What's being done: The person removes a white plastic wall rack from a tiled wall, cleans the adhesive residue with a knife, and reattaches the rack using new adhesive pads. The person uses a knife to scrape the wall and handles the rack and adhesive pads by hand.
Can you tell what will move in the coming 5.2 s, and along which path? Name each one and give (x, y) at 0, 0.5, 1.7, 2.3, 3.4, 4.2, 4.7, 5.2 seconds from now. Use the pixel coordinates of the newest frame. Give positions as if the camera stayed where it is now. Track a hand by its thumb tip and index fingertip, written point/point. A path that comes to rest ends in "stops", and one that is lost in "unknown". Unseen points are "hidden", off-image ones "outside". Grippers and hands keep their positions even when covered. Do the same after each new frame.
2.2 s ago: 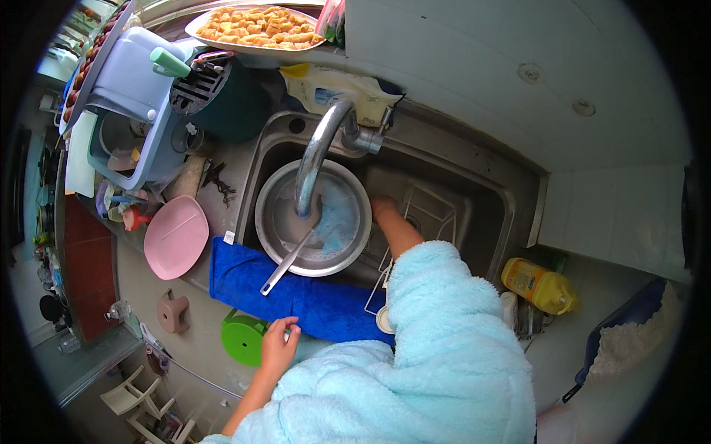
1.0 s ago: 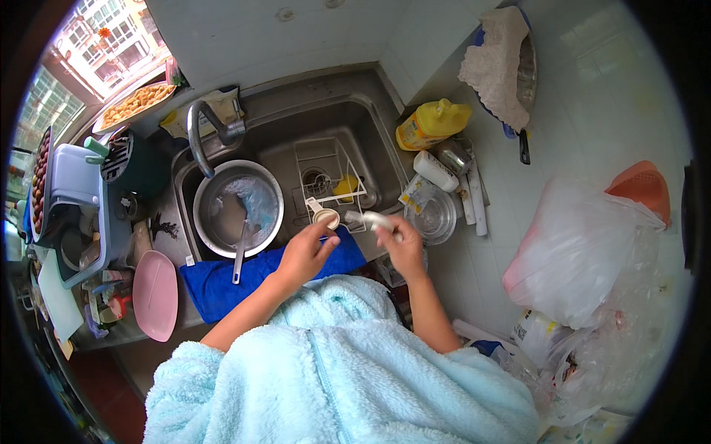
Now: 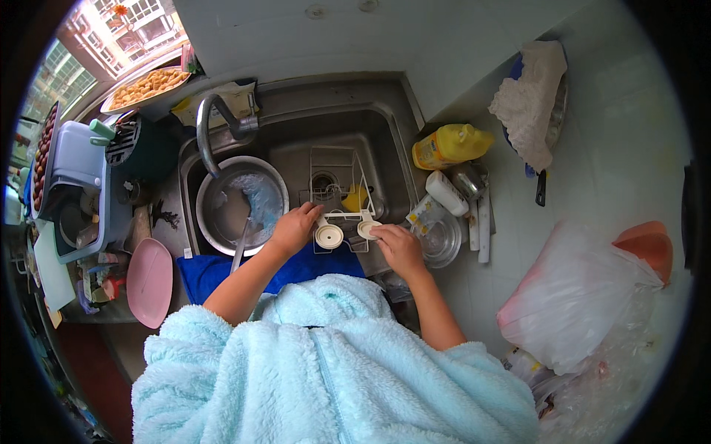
white plastic wall rack: (340, 195) (335, 209) (338, 207) (341, 26) outside outside stops
round cream mounting disc: (369, 229) (366, 250) (376, 192) outside hidden hidden hidden hidden
left hand: (313, 226)/(323, 206) (311, 241)/(321, 227) (308, 199)/(316, 186) outside outside unknown
right hand: (378, 242)/(373, 234) (375, 265)/(372, 257) (373, 196)/(382, 190) outside unknown

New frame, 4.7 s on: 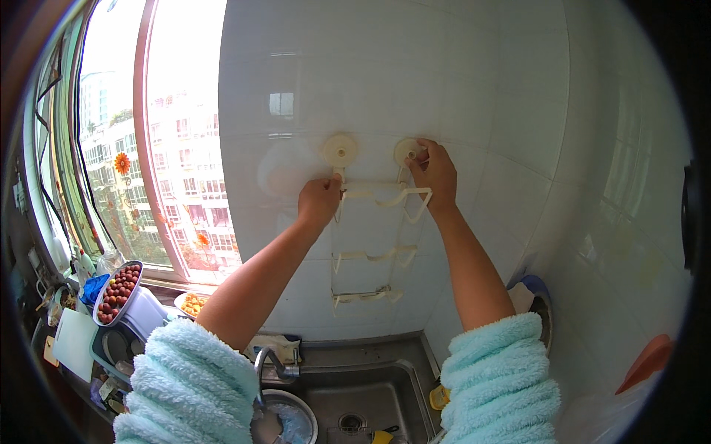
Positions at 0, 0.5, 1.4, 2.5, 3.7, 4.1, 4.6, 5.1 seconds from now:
left hand: (340, 174)/(338, 196) (341, 174)/(336, 199) (345, 175)/(332, 137) (341, 165)/(338, 122) (340, 303)/(331, 303) (344, 304)/(333, 305) (344, 304)/(332, 304) (338, 302)/(331, 298)

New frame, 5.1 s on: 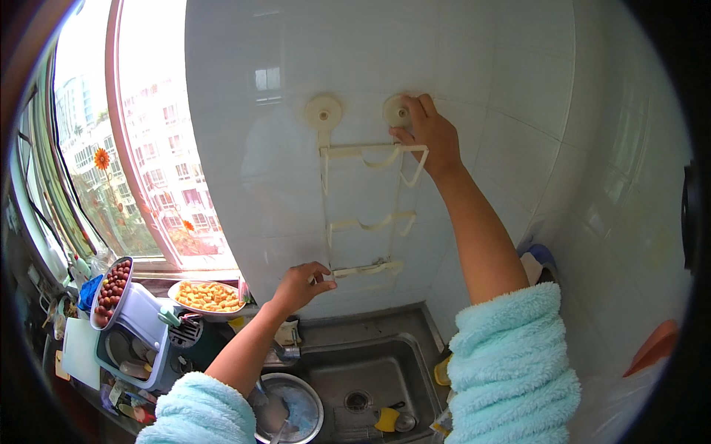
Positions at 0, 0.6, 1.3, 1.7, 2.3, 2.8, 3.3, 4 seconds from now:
left hand: (333, 278)/(325, 274) (321, 172)/(312, 167) (319, 158)/(314, 148) (317, 158)/(312, 147) (320, 157)/(312, 147) (323, 155)/(311, 144) (323, 156)/(310, 148) (323, 157)/(308, 151)
right hand: (392, 131)/(404, 100) (394, 129)/(406, 100) (393, 131)/(405, 102) (394, 130)/(405, 102) (394, 127)/(404, 102) (397, 124)/(406, 97) (413, 243)/(421, 232) (378, 267)/(390, 258)

